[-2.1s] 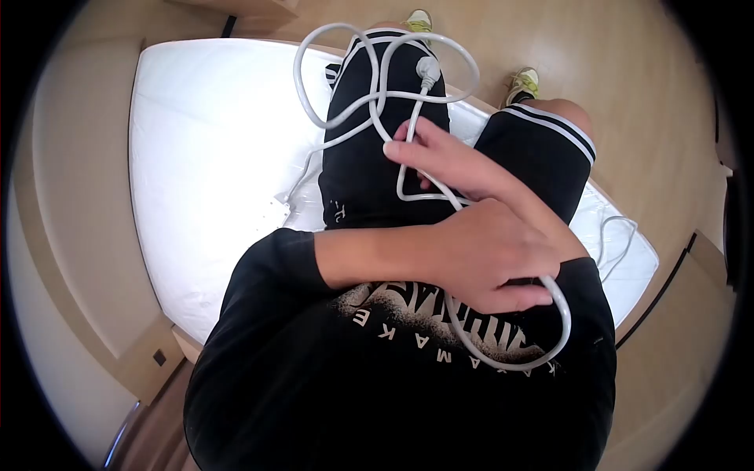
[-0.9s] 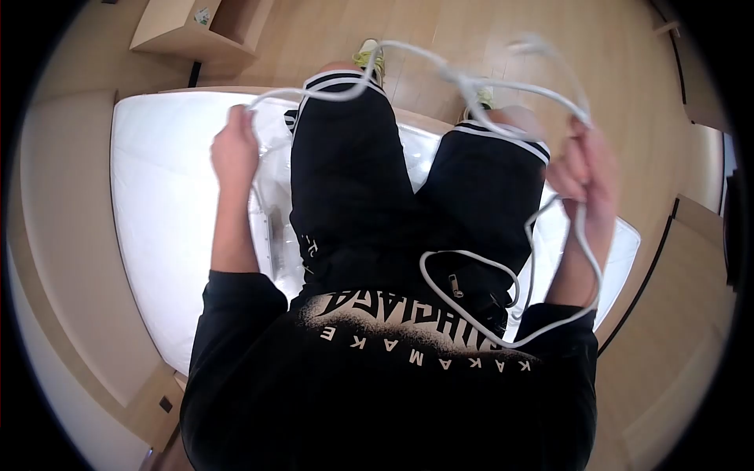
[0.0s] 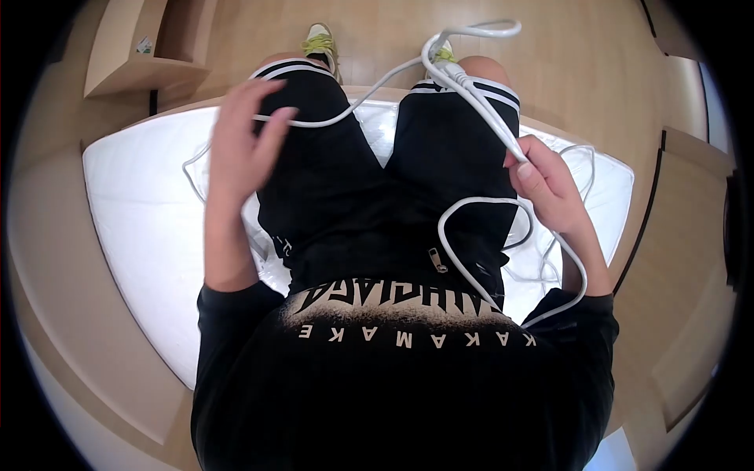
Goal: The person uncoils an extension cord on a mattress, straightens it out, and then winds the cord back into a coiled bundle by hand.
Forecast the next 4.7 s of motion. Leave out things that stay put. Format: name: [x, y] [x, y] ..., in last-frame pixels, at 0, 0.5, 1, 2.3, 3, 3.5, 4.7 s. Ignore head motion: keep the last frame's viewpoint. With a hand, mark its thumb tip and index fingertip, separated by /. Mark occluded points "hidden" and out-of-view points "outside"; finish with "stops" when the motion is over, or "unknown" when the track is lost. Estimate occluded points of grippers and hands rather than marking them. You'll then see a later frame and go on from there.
white extension cord with power strip: [454, 85] [460, 106] [467, 97] [405, 165] [381, 79] [433, 143] [384, 186]
left hand: [290, 110]/[280, 84] [433, 81]/[439, 58] [434, 84]/[450, 75] [197, 215]/[183, 213] [180, 225]/[175, 206] [223, 231]/[210, 205] [194, 177]/[167, 173]
right hand: [518, 166]/[508, 168] [530, 184]/[520, 180] [552, 168]/[531, 181] [609, 192]/[607, 201] [635, 200]/[630, 206] [634, 201]/[628, 206] [558, 250]/[567, 237]

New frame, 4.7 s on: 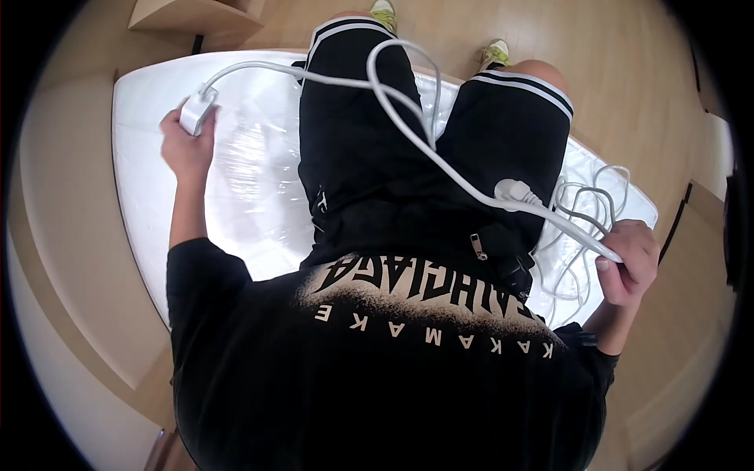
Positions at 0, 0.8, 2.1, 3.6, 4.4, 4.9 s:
white extension cord with power strip: [430, 151] [465, 102] [436, 157] [434, 126] [380, 50] [447, 204]
left hand: [212, 115]/[184, 106] [271, 146]/[269, 116] [236, 126]/[226, 109] [281, 127]/[275, 94] [135, 146]/[129, 127] [203, 204]/[190, 188]
right hand: [595, 258]/[605, 246] [639, 259]/[637, 248] [639, 252]/[634, 245] [634, 270]/[635, 259] [692, 287]/[679, 285] [680, 245]/[671, 256]

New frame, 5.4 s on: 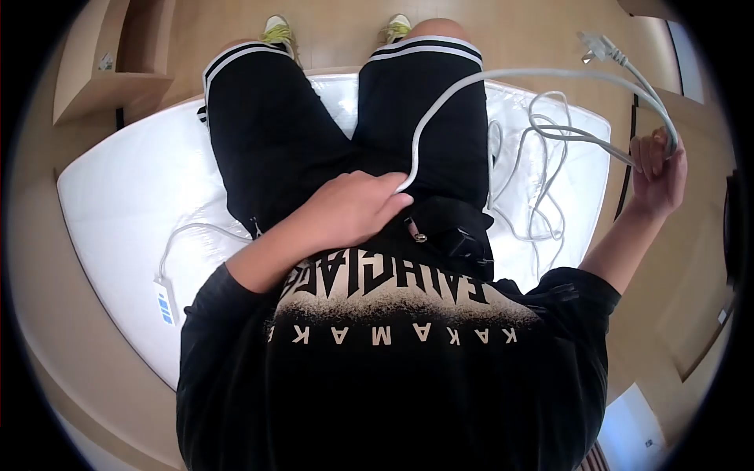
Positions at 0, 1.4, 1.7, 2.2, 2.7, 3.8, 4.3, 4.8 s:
white extension cord with power strip: [430, 114] [462, 139] [381, 103] [376, 202] [404, 127] [350, 148] [276, 148] [271, 89]
left hand: [406, 202]/[395, 192] [438, 130]/[420, 127] [71, 112]/[88, 119] [57, 287]/[63, 284] [282, 51]/outside [105, 243]/[112, 250] [48, 154]/[56, 158] outside
right hand: [684, 156]/[660, 135] [493, 143]/[491, 129] [489, 153]/[489, 138] [556, 174]/[557, 167] [534, 92]/[542, 77] [598, 264]/[604, 268] [526, 91]/[531, 72] outside

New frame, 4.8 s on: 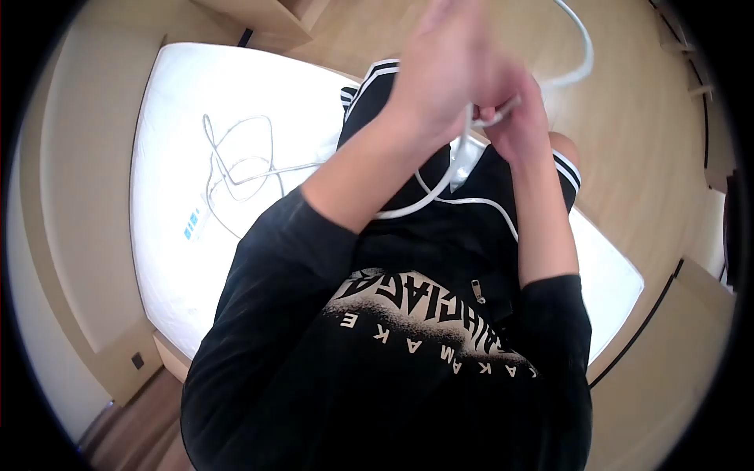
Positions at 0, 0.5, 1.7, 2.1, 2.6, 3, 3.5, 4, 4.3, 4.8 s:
white extension cord with power strip: [454, 171] [480, 161] [388, 163] [338, 115] [398, 218] [399, 111] [416, 223] [384, 213] [373, 300] [410, 226]
left hand: outside/[476, 22] [560, 69]/[538, 52] [300, 189]/[302, 182] [185, 134]/[183, 132] [247, 168]/[271, 190] [142, 84]/[146, 86] [248, 163]/[283, 177] [126, 118]/[112, 134] [143, 175]/[163, 175] [228, 184]/[222, 170]
right hand: [520, 81]/[471, 48] [562, 127]/[525, 131] unknown

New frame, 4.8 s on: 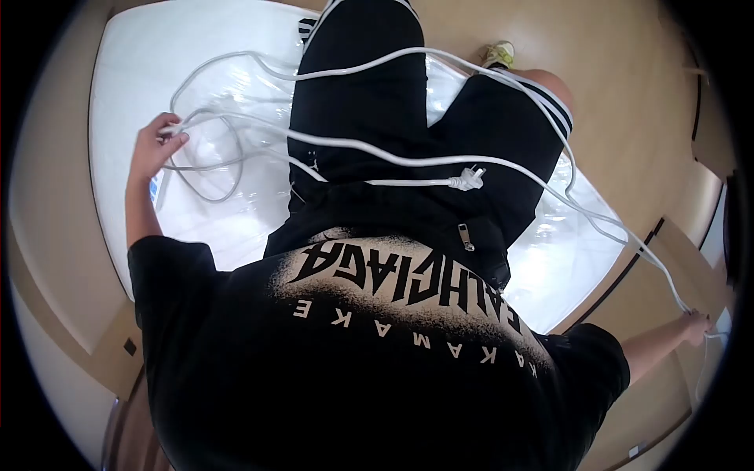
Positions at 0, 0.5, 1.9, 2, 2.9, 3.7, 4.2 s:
white extension cord with power strip: [395, 159] [367, 179] [370, 166] [374, 164] [445, 155] [401, 184] [414, 189]
left hand: [184, 136]/[177, 122] [471, 191]/[469, 185] [170, 152]/[161, 145] [174, 151]/[166, 136] [123, 156]/[124, 161] [193, 92]/[192, 95] [188, 72]/[184, 74]
right hand: [707, 317]/[704, 319] [692, 337]/[695, 330] [703, 288]/[709, 283] [700, 251]/[702, 242] [550, 203]/[550, 191] [594, 319]/[591, 318] [660, 195]/[652, 187]

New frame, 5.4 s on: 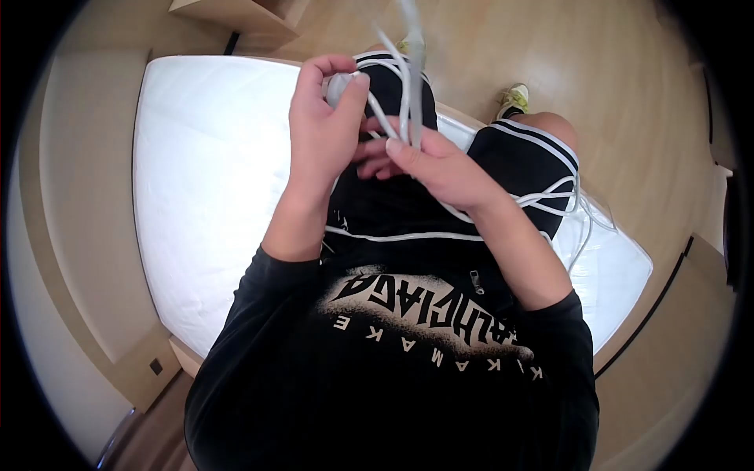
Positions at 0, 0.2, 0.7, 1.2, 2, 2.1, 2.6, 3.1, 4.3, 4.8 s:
white extension cord with power strip: [406, 118] [404, 111] [416, 109] [364, 151] [351, 152] [353, 153] [359, 157] [368, 154] [476, 166] [464, 180]
left hand: [365, 81]/[353, 73] [349, 111]/[320, 90] [331, 170]/[338, 177] [330, 109]/[347, 118] [214, 109]/[279, 58] [216, 114]/[289, 54] [262, 105]/[319, 59] [106, 83]/[127, 60] [37, 125]/[41, 139] [48, 117]/[49, 130]
right hand: [387, 140]/[361, 134] [382, 148]/[365, 149] [401, 123]/[388, 129] [365, 171]/[359, 171] [381, 191]/[385, 183] [381, 195]/[383, 186] [375, 200]/[379, 177] [435, 211]/[422, 186] [549, 199]/[580, 179] [565, 246]/[566, 226]

